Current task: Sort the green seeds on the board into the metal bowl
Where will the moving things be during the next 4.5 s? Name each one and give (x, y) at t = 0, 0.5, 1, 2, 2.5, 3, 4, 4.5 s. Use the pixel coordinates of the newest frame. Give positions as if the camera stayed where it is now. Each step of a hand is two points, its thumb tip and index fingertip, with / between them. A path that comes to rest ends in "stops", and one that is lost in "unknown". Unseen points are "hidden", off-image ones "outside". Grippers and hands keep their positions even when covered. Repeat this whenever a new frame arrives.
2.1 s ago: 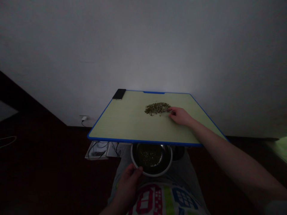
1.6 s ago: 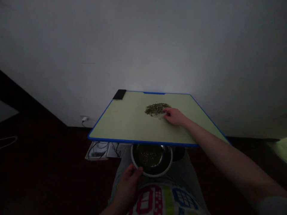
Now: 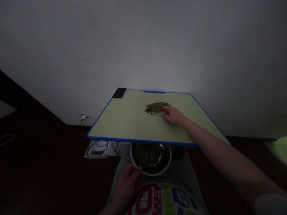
clear plastic scraper: (159, 112) (158, 112) (157, 115) (153, 127) (151, 133) (154, 137) (153, 138) (147, 119)
right hand: (163, 114)/(160, 111) (162, 114)/(159, 110) (161, 116)/(157, 112) (158, 128)/(153, 124) (157, 134)/(152, 130) (158, 137)/(152, 133) (158, 138)/(152, 134) (151, 121)/(148, 117)

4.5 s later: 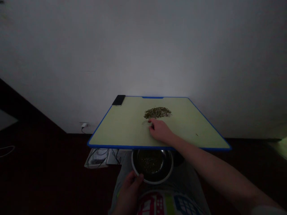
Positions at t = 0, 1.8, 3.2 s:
clear plastic scraper: (147, 124) (144, 109) (148, 118)
pile of green seeds: (157, 113) (156, 114) (154, 119)
right hand: (151, 127)/(148, 123) (148, 107)/(144, 107) (150, 114)/(146, 117)

